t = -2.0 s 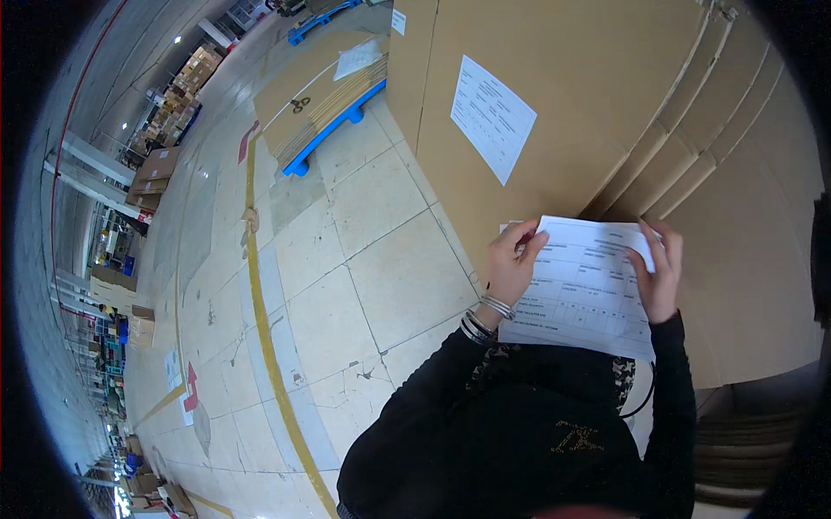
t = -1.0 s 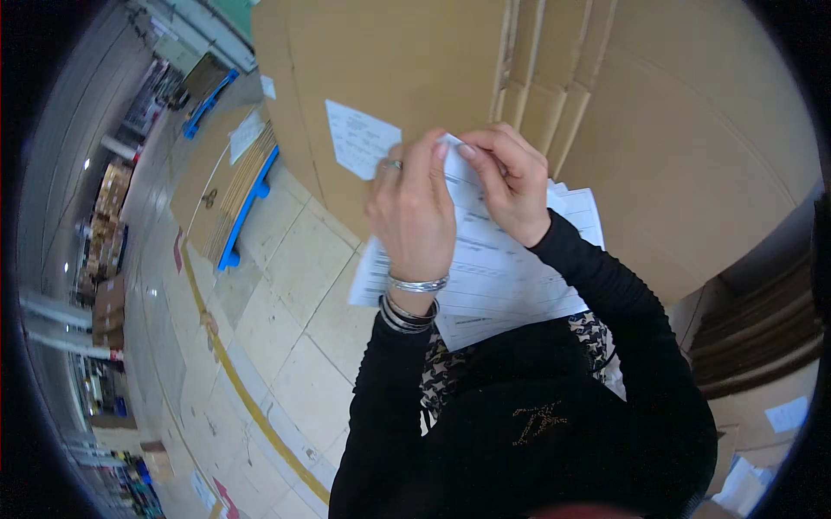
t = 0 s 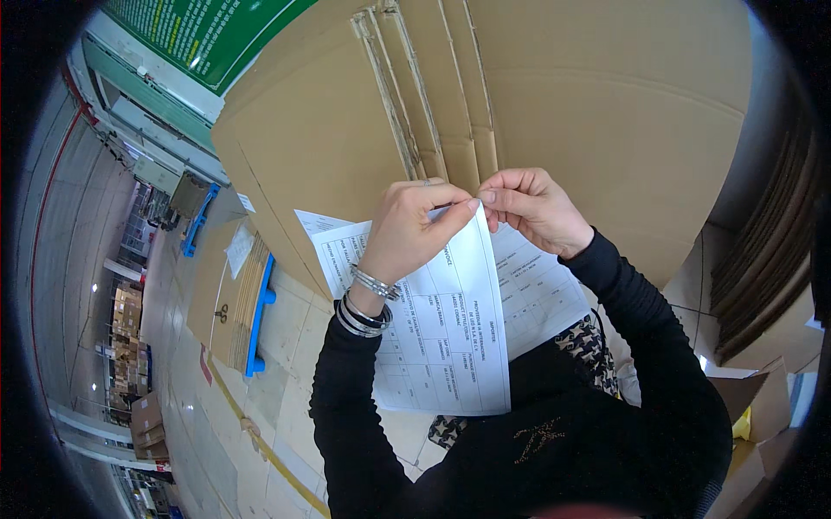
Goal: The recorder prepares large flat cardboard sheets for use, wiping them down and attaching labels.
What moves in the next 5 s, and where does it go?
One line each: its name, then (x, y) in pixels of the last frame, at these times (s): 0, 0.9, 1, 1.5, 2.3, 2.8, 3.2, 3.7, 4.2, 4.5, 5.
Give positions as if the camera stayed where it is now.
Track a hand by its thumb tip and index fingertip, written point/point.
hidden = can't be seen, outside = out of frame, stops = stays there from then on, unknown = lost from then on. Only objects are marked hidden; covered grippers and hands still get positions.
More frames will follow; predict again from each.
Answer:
white printed label: (432, 315) (439, 318) (439, 318) (440, 306) (442, 307) (465, 300) (550, 259) (552, 130) (586, 170) (584, 171) (572, 154)
yellow backing paper: hidden hidden hidden hidden hidden hidden (530, 194) (630, 194) (606, 262) (625, 129) (617, 213)
left hand: (469, 205)/(466, 205) (470, 209)/(465, 210) (471, 209)/(465, 209) (473, 214)/(468, 215) (477, 214)/(471, 215) (495, 212)/(496, 200) (496, 155)/(492, 145) (454, 72)/(450, 70) (515, 105)/(509, 99) (510, 121)/(503, 115) (493, 116)/(489, 114)
right hand: (489, 195)/(476, 200) (488, 198)/(479, 206) (489, 197)/(480, 206) (492, 201)/(481, 212) (496, 204)/(489, 214) (510, 200)/(500, 210) (531, 175)/(531, 151) (677, 212)/(675, 209) (653, 192)/(646, 189) (654, 179)/(653, 180) (638, 162)/(644, 165)

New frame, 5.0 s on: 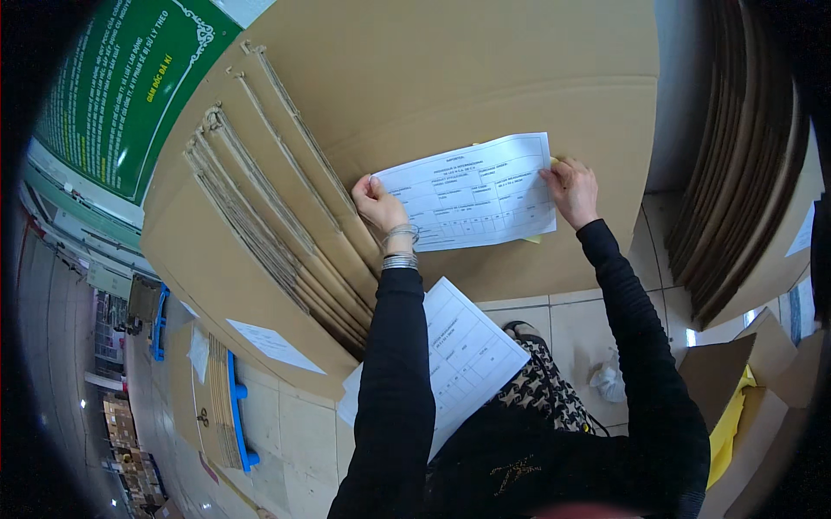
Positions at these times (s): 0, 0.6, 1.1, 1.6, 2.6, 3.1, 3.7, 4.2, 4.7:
white printed label: (465, 195) (471, 188) (471, 187) (476, 185) (474, 178) stops
yellow backing paper: (535, 237) (531, 236) (532, 237) (537, 234) (725, 476) hidden hidden hidden hidden
stack of printed labels: (454, 361) (454, 361) (454, 361) (454, 361) (454, 361) (454, 361) (436, 382) (430, 385) (436, 379)
white wiping cloth: (606, 381) (606, 381) (606, 381) (606, 381) (606, 381) (595, 363) (525, 177) (453, 203) (370, 183)
left hand: (375, 178)/(370, 177) (385, 170)/(377, 167) (384, 172)/(376, 171) (390, 174)/(379, 170) (477, 244)/(507, 217) (397, 273)/(400, 248) (428, 355)/(426, 314) (425, 349)/(426, 315) (432, 349)/(433, 307)
right hand: (545, 176)/(552, 176) (550, 171)/(557, 173) (550, 170)/(556, 171) (552, 168)/(556, 169) (759, 453)/(762, 446) (592, 382)/(607, 351) (499, 187)/(521, 157) (461, 215)/(457, 188) (395, 185)/(382, 173)

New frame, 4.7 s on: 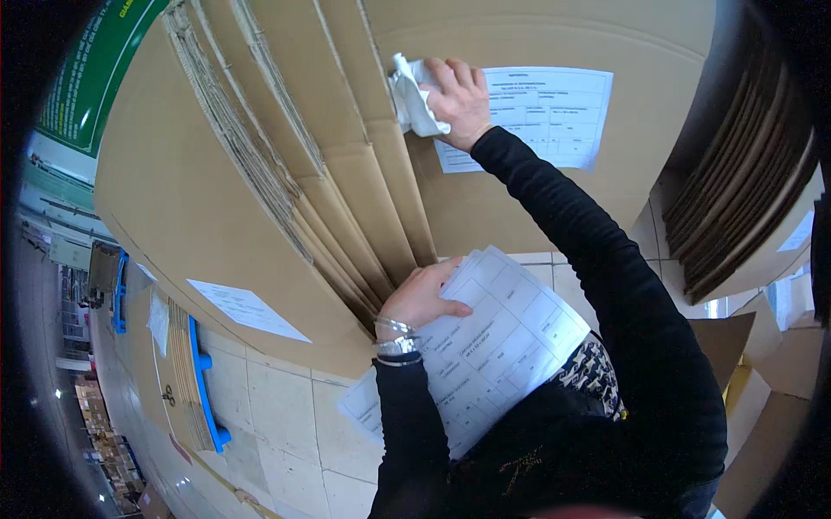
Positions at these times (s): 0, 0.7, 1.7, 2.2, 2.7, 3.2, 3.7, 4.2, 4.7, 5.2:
stack of printed labels: (480, 348) (483, 343) (487, 351) (491, 339) (491, 341) (484, 350) (503, 330) (488, 347) stops
white wiping cloth: (415, 97) (482, 135) (575, 163) (591, 75) (625, 77) (434, 195) (454, 170) (590, 300) (639, 355) (639, 355)
large flat cardboard sheet: (539, 45) (539, 45) (539, 45) (539, 45) (539, 45) (539, 45) (539, 45) (539, 45) (527, 40) (512, 16)
left hand: (470, 311)/(466, 260) (469, 312)/(464, 259) (463, 315)/(455, 262) (471, 320)/(469, 260) (468, 313)/(461, 258) (498, 294)/(499, 240) (396, 341)/(359, 304) (206, 76)/(169, 43) outside unknown
right hand: (434, 110)/(421, 93) (494, 134)/(485, 120) (571, 162)/(570, 146) (543, 86)/(553, 74) (574, 97)/(589, 79) (465, 152)/(452, 141) (454, 167)/(443, 160) (596, 306)/(599, 283) (682, 122)/(698, 111) (700, 93)/(695, 87)

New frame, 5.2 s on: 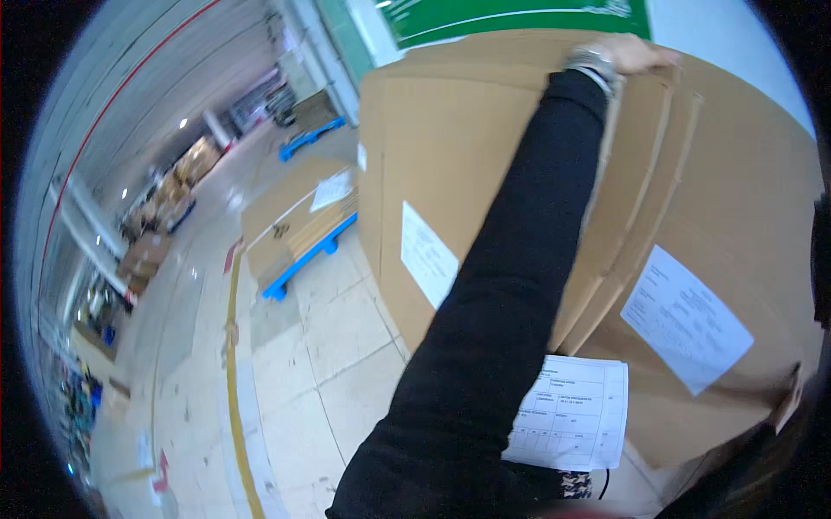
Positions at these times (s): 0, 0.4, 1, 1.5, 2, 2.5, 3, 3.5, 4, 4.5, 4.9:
stack of printed labels: (565, 413) (565, 413) (565, 413) (543, 414) (564, 416) (581, 430) stops
large flat cardboard sheet: (727, 234) (700, 234) (620, 290) hidden hidden hidden hidden hidden hidden hidden hidden
white printed label: hidden hidden hidden (535, 419) (549, 421) (527, 385) (514, 380) (517, 392) (516, 399) (519, 406) (537, 388)
left hand: (678, 55)/(654, 56) (663, 56)/(638, 60) (648, 83)/(633, 59) (478, 390)/(471, 370) (489, 378)/(485, 371) (547, 293)/(544, 280) (579, 301)/(572, 299) (582, 318)/(576, 317) (589, 326)/(583, 324) (596, 326)/(590, 322) (611, 318)/(603, 316)
right hand: (799, 377)/(800, 372) (716, 276)/(715, 280) (627, 318)/(634, 300) (571, 402)/(579, 366) (562, 378)/(570, 352) (570, 315)/(569, 304) (604, 302)/(591, 299) (604, 318)/(590, 318) (600, 325)/(589, 325) (606, 325)/(595, 325) (626, 320)/(614, 322)

